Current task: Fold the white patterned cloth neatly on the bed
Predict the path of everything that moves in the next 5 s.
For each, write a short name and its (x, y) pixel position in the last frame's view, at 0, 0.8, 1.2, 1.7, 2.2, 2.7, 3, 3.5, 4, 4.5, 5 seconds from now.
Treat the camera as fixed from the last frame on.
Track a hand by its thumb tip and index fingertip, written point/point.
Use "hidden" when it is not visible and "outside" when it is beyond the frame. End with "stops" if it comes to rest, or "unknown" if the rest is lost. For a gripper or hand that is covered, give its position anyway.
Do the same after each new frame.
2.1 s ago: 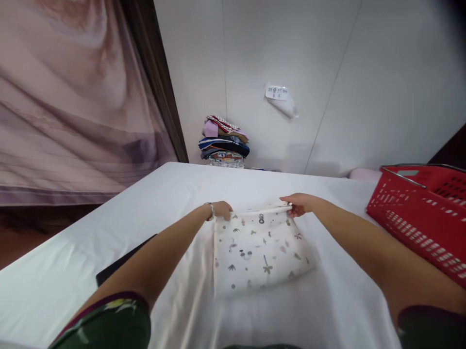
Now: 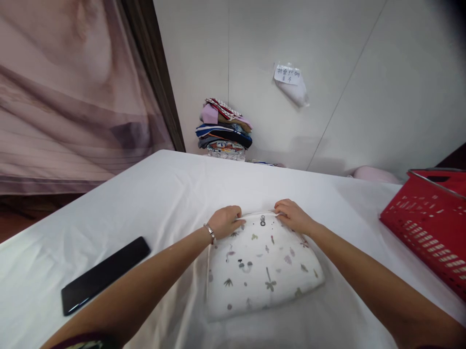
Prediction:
left hand: (242, 221)/(240, 219) (244, 219)/(241, 219) (243, 218)/(239, 216) (241, 217)/(238, 218) (241, 216)/(238, 219) (242, 216)/(239, 219) (243, 215)/(239, 218) (235, 243)/(234, 225) (215, 255)/(212, 239) (213, 276)/(215, 275) (223, 310)/(214, 322)
right hand: (280, 216)/(276, 217) (278, 215)/(275, 214) (278, 213)/(277, 210) (278, 216)/(279, 205) (258, 233)/(258, 214) (264, 227)/(266, 210) (267, 223)/(270, 208) (265, 235)/(267, 220) (267, 281)/(263, 257) (253, 291)/(247, 263) (239, 305)/(234, 274)

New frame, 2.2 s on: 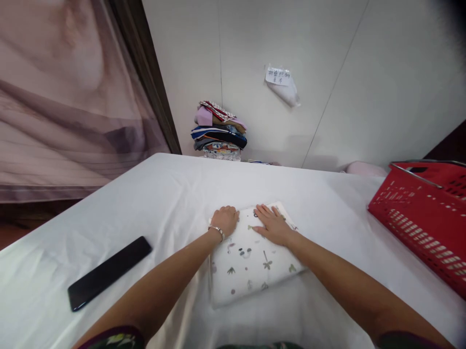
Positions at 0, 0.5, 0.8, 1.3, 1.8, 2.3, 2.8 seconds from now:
left hand: (238, 212)/(235, 216) (238, 212)/(235, 215) (239, 211)/(236, 215) (233, 238)/(231, 221) (214, 250)/(211, 235) (212, 268)/(214, 268) (223, 297)/(215, 309)
right hand: (254, 227)/(253, 210) (259, 222)/(261, 206) (262, 218)/(265, 204) (261, 229)/(262, 215) (263, 270)/(259, 249) (250, 279)/(243, 255) (238, 293)/(233, 265)

